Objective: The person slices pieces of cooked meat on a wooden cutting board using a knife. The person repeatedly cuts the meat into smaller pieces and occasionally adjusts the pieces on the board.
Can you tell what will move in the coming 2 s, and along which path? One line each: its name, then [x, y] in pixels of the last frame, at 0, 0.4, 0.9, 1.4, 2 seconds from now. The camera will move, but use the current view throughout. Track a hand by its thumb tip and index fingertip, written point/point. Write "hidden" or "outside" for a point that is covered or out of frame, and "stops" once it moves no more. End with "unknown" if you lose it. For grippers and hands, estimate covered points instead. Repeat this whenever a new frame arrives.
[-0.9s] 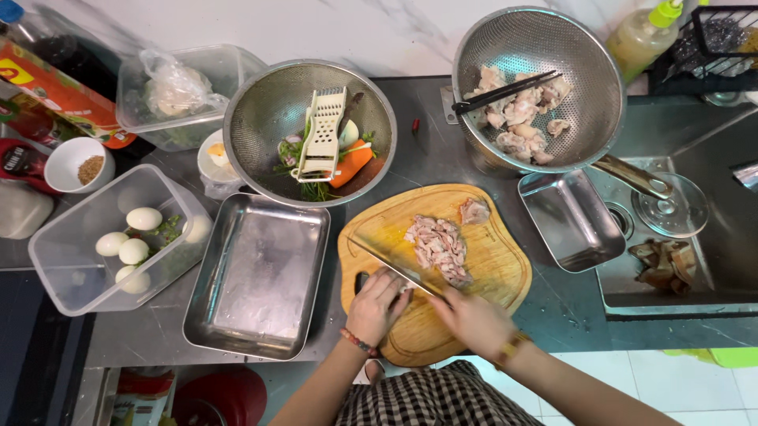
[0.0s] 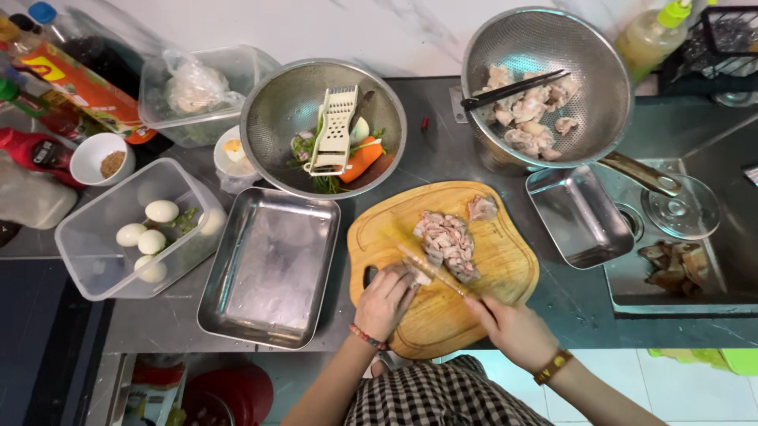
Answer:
kitchen knife: [436, 271] [409, 270] [404, 256] [427, 281] [405, 261]
right hand: [470, 308]/[481, 316] [438, 301]/[447, 294] [429, 280]/[444, 286] [463, 317]/[471, 296] [428, 290]/[444, 277]

